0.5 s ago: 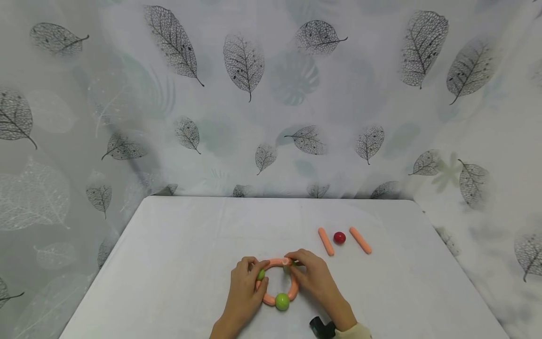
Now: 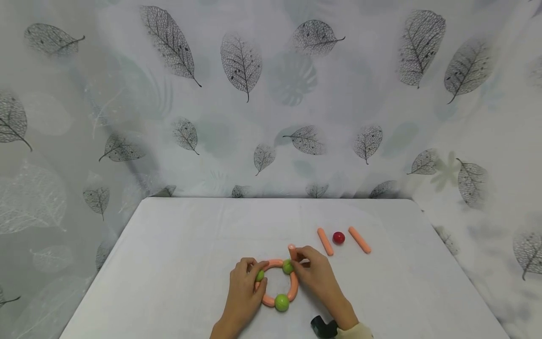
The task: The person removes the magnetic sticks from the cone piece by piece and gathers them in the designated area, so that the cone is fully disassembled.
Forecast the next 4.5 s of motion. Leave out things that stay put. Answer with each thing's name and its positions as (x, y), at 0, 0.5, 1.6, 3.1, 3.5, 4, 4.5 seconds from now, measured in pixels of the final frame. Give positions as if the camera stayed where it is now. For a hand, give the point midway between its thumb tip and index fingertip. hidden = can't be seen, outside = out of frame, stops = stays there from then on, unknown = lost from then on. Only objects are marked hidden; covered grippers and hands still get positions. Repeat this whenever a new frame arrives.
straight peach magnetic stick: (294, 254) (297, 244) (314, 242) (315, 238) stops
green magnetic ball: (281, 302) (281, 302) (281, 302) (280, 297) (288, 295) (292, 300) (291, 311)
green magnetic ball: (260, 276) (259, 275) (258, 275) (256, 274) (256, 279) (261, 293) hidden
curved peach magnetic stick: (274, 263) (274, 263) (274, 263) (268, 260) (267, 262) (264, 270) (264, 278)
curved peach magnetic stick: (266, 299) (266, 298) (265, 299) (264, 295) (269, 298) (273, 307) (270, 317)
right hand: (294, 259) (305, 256) (323, 252) (315, 248) (295, 255) (283, 266) (280, 276)

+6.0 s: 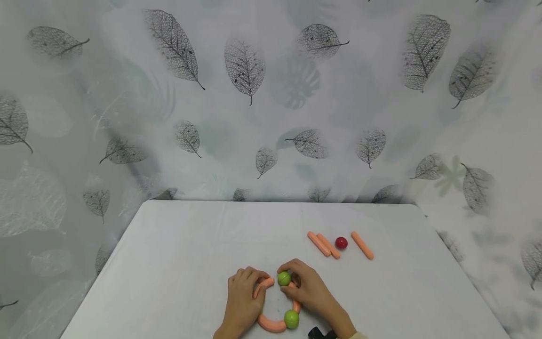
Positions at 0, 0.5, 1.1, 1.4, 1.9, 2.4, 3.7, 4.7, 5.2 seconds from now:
green magnetic ball: (284, 279) (291, 271) (295, 262) (304, 259) (311, 254) stops
green magnetic ball: (291, 319) (291, 319) (291, 319) (291, 319) (291, 319) (291, 319) (290, 318) (285, 315) (274, 306)
curved peach magnetic stick: (296, 301) (296, 301) (296, 301) (296, 301) (296, 301) (296, 301) (294, 300) (296, 296) (289, 286)
curved peach magnetic stick: (264, 283) (262, 281) (261, 281) (261, 281) (262, 281) (261, 281) (261, 282) (256, 281) (247, 273)
curved peach magnetic stick: (270, 325) (270, 325) (270, 325) (270, 325) (270, 325) (270, 325) (271, 323) (268, 322) (259, 313)
left hand: (269, 284) (269, 279) (267, 280) (265, 282) (268, 282) (271, 281) (281, 329) (279, 325) (268, 314)
right hand: (282, 282) (289, 272) (295, 263) (306, 260) (315, 255) (320, 253) (293, 306) (290, 313) (288, 292)

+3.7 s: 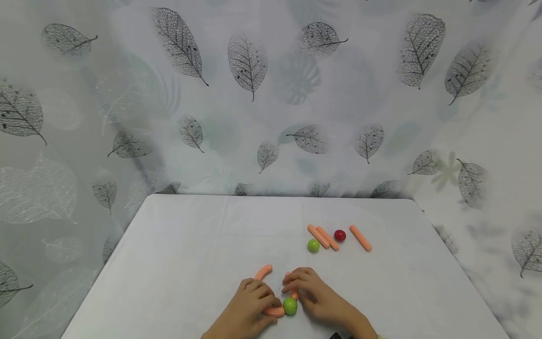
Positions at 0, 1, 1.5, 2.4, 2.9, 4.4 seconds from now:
green magnetic ball: (290, 306) (285, 304) (275, 295) (270, 288) (268, 288) (259, 323)
green magnetic ball: hidden hidden hidden hidden (239, 275) (252, 290)
curved peach magnetic stick: (294, 287) (296, 284) (289, 275) (298, 247) stops
curved peach magnetic stick: (263, 272) (258, 271) (249, 264) (248, 257) (246, 257) (275, 285)
curved peach magnetic stick: (272, 311) (269, 310) (260, 301) (254, 294) (250, 293) (247, 314)
left hand: (281, 316) (279, 312) (269, 302) (262, 296) (247, 275) (259, 292)
right hand: (293, 294) (290, 302) (288, 282) (299, 263) (301, 262) (274, 285)

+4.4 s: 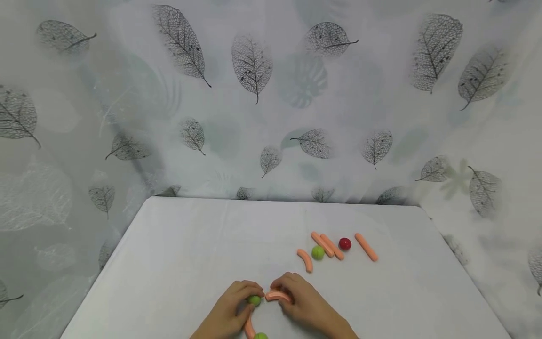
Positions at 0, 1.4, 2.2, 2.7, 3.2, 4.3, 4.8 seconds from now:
green magnetic ball: (261, 336) (264, 311) (263, 306) stops
green magnetic ball: (254, 300) (240, 284) (239, 280) stops
curved peach magnetic stick: (278, 296) (287, 293) (301, 280) (307, 275) (308, 276) (317, 280) (317, 280)
curved peach magnetic stick: (249, 326) (246, 308) (249, 307) stops
left hand: (261, 303) (247, 285) (253, 295) (259, 310) (260, 312) (262, 310) (264, 310)
right hand: (277, 296) (287, 297) (301, 282) (309, 277) (310, 277) (274, 306) (268, 307)

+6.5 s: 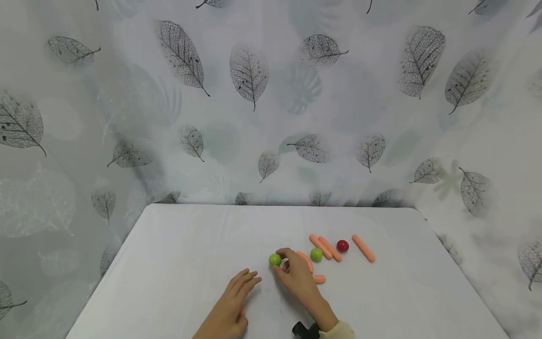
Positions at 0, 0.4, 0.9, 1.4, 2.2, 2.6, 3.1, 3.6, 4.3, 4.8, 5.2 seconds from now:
green magnetic ball: hidden (250, 285) (248, 285) (247, 284) (252, 288) (254, 289) (266, 276) (273, 275) stops
curved peach magnetic stick: hidden hidden (238, 295) (236, 294) (239, 297) (240, 296) (237, 293) (233, 289) (241, 277) (244, 264) (248, 260)
left hand: (252, 297) (247, 295) (245, 287) (243, 292) (249, 295) (251, 293) (248, 289) (242, 281) (249, 267) (251, 255) (255, 249)
right hand: (278, 262) (284, 262) (286, 262) (271, 267) (249, 290) (249, 293) (264, 280) (271, 276) (295, 264) (306, 254) (303, 252)

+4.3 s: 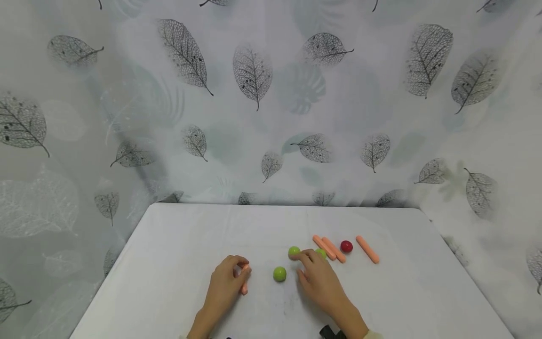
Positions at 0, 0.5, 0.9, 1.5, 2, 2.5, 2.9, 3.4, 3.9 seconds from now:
green magnetic ball: (294, 252) (294, 252) (294, 252) (294, 252) (291, 247) (280, 239) (274, 239) (264, 241) (262, 236)
curved peach magnetic stick: (309, 261) (309, 261) (309, 261) (303, 255) (304, 254) (297, 252) (291, 255) (287, 262) (295, 261)
curved peach magnetic stick: (244, 278) (247, 265) (251, 261) (252, 261) (252, 262) hidden hidden hidden hidden
left hand: (252, 267) (254, 255) (258, 250) (258, 250) (258, 247) (282, 249) (285, 253) (282, 254) (275, 247)
right hand: (298, 265) (310, 255) (306, 253) (307, 258) (307, 254) (297, 252) (289, 257) (285, 260) (294, 261)

